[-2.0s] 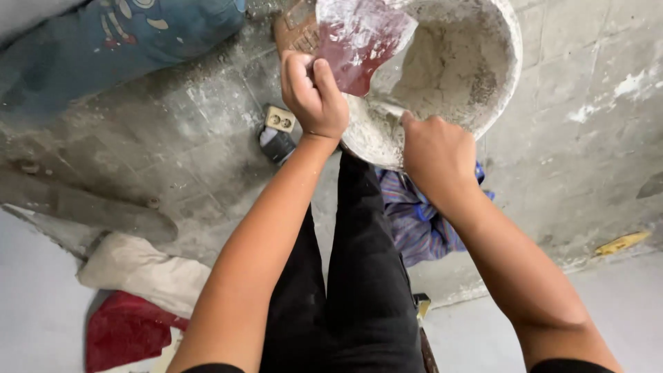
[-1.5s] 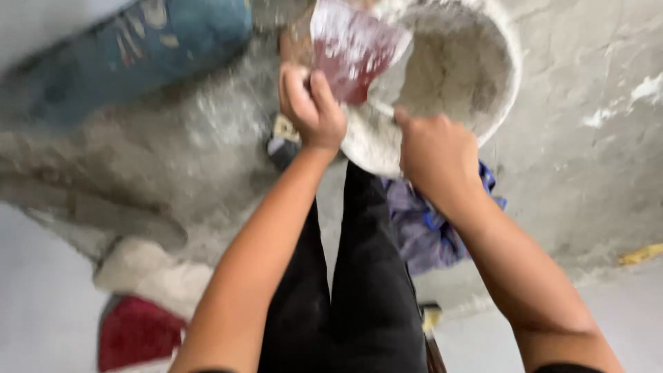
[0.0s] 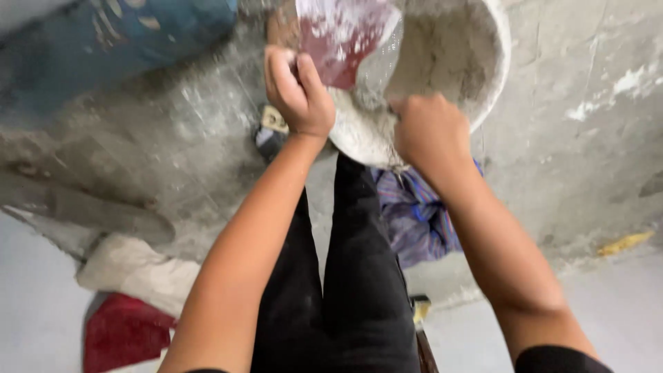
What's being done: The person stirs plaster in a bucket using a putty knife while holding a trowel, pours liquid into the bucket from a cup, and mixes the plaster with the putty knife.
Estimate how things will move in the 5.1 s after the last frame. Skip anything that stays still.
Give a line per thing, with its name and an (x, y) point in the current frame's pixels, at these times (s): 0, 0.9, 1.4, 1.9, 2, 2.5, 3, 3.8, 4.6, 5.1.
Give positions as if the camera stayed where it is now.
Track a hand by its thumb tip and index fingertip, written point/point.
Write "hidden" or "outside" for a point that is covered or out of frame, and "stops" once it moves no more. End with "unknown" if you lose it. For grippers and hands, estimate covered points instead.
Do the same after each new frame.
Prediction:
red plastic trowel: (338, 37) (334, 41) (331, 46) (345, 46) (345, 52) (349, 46) (343, 53) (335, 35) (328, 31) (332, 27)
metal putty knife: (381, 99) (376, 92) (385, 97) (379, 110) (378, 109) (389, 102) (380, 99) (391, 74) (366, 91) (370, 79)
left hand: (304, 50)/(298, 59) (301, 46)/(298, 57) (302, 49)/(297, 58) (310, 63)/(305, 70) (311, 64)/(306, 70) (329, 63)/(321, 64) (336, 66)/(331, 65) (324, 64)/(318, 61) (321, 60)/(313, 57) (318, 68)/(314, 65)
right hand: (406, 125)/(391, 111) (405, 118)/(394, 110) (409, 121)/(398, 113) (407, 131)/(391, 115) (407, 135)/(391, 116) (418, 115)/(408, 102) (390, 127)/(394, 114) (419, 102)/(415, 93) (391, 110)/(389, 107) (395, 102)/(393, 101)

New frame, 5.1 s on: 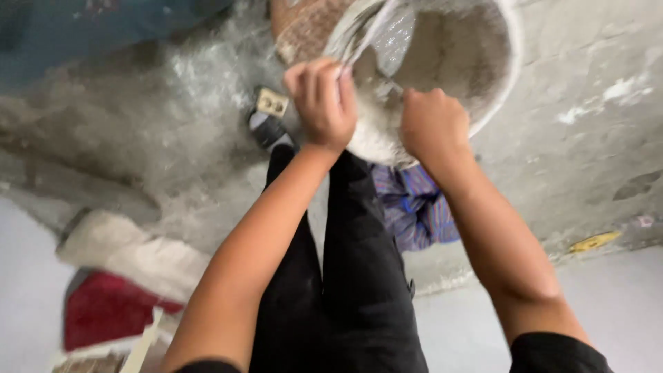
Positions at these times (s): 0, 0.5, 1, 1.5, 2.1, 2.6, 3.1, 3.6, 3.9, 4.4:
red plastic trowel: (367, 35) (365, 46) (363, 51) (361, 56) (367, 63) (348, 51) (351, 52) (346, 55) (346, 58) (352, 61)
metal putty knife: (392, 86) (389, 106) (401, 73) (403, 112) (395, 107) (439, 124) (419, 104) (404, 92) (405, 100) (387, 108)
left hand: (347, 74)/(344, 71) (342, 82)/(337, 82) (338, 89)/(332, 89) (341, 88)/(337, 85) (338, 86)/(334, 86) (318, 78)/(314, 71) (318, 79)/(313, 76) (312, 80)/(305, 76) (315, 80)/(308, 78) (321, 81)/(314, 77)
right hand: (414, 111)/(411, 109) (414, 124)/(408, 121) (418, 108)/(416, 102) (410, 123)/(423, 125) (409, 123)/(428, 107) (446, 156)/(453, 138) (418, 138)/(426, 125) (409, 126)/(413, 116) (418, 125)/(420, 115) (409, 135)/(414, 126)

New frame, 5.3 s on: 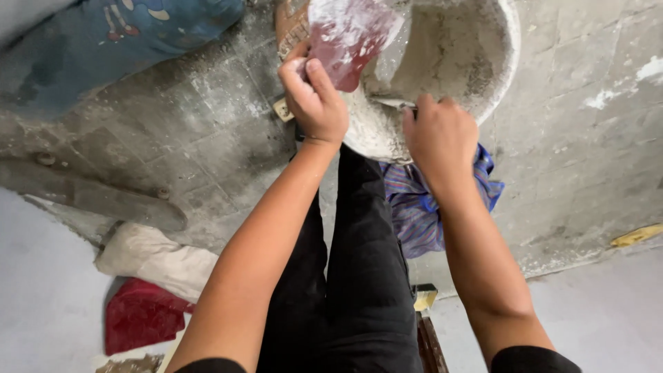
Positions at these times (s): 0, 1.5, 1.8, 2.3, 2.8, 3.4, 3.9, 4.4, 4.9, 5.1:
red plastic trowel: (347, 39) (342, 47) (342, 60) (342, 55) (342, 51) (332, 53) (335, 43) (334, 38) (333, 42) (333, 45)
metal putty knife: (398, 103) (412, 99) (402, 113) (398, 72) (363, 113) (390, 97) (375, 75) (390, 50) (381, 71) (387, 93)
left hand: (316, 62)/(311, 61) (309, 70)/(303, 68) (310, 80)/(304, 75) (310, 73)/(306, 72) (309, 71)/(304, 66) (301, 73)/(298, 72) (305, 66)/(301, 65) (300, 63)/(296, 57) (300, 65)/(296, 63) (301, 67)/(299, 65)
right hand: (408, 114)/(426, 113) (419, 123)/(431, 118) (412, 132)/(421, 127) (398, 109)/(406, 91) (372, 144)/(379, 137) (411, 94)/(412, 114) (369, 90)/(381, 92) (392, 90)/(405, 68) (394, 106)/(396, 78) (406, 115)/(405, 98)

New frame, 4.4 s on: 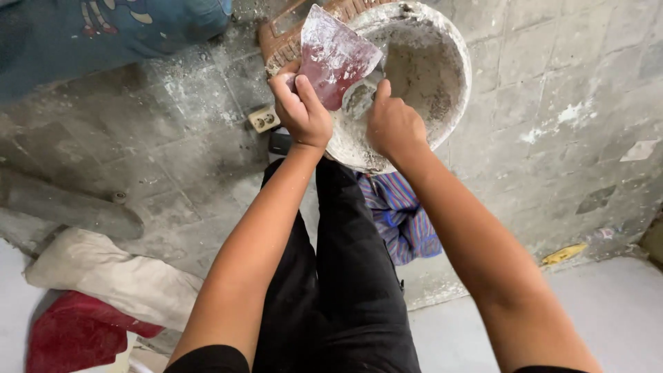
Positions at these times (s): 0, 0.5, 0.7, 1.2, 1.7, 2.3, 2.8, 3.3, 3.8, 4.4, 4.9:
red plastic trowel: (334, 58) (332, 61) (332, 64) (333, 72) (331, 66) (338, 66) (312, 57) (373, 117) (391, 107) (340, 85) (339, 82)
metal putty knife: (377, 75) (367, 92) (371, 112) (364, 122) (369, 118) (370, 110) (381, 105) (437, 132) (430, 157) (393, 97) (389, 100)
left hand: (301, 77)/(296, 71) (300, 78)/(296, 76) (301, 80)/(297, 78) (302, 87)/(297, 82) (299, 84)/(297, 84) (305, 87)/(302, 87) (281, 85)/(279, 82) (343, 102)/(334, 99) (370, 87)/(364, 85) (312, 67)/(304, 64) (306, 69)/(302, 66)
right hand: (378, 110)/(389, 92) (377, 124)/(379, 100) (387, 133)/(387, 118) (380, 143)/(382, 131) (380, 134)/(391, 134) (380, 125)/(386, 131) (396, 126)/(391, 128) (448, 161)/(453, 146) (452, 185)/(458, 168) (413, 116)/(412, 107) (400, 112)/(402, 111)

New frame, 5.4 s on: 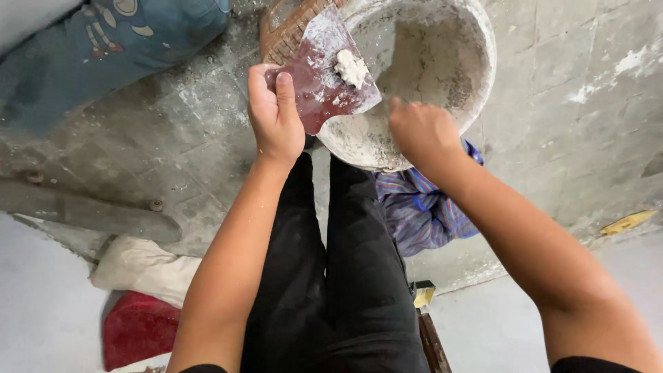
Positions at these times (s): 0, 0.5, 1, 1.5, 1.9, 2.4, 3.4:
red plastic trowel: (328, 76) (331, 58) (330, 52) (330, 48) (327, 44) (326, 45) (326, 56)
metal putty knife: (384, 99) (402, 114) (390, 93) (384, 86) (381, 84) (376, 84) (403, 107)
right hand: (408, 113)/(405, 98) (422, 122)/(433, 136) (398, 100)/(419, 101) (401, 84)/(418, 91) (397, 89)/(419, 91) (394, 78)/(413, 78) (428, 104)/(456, 93)

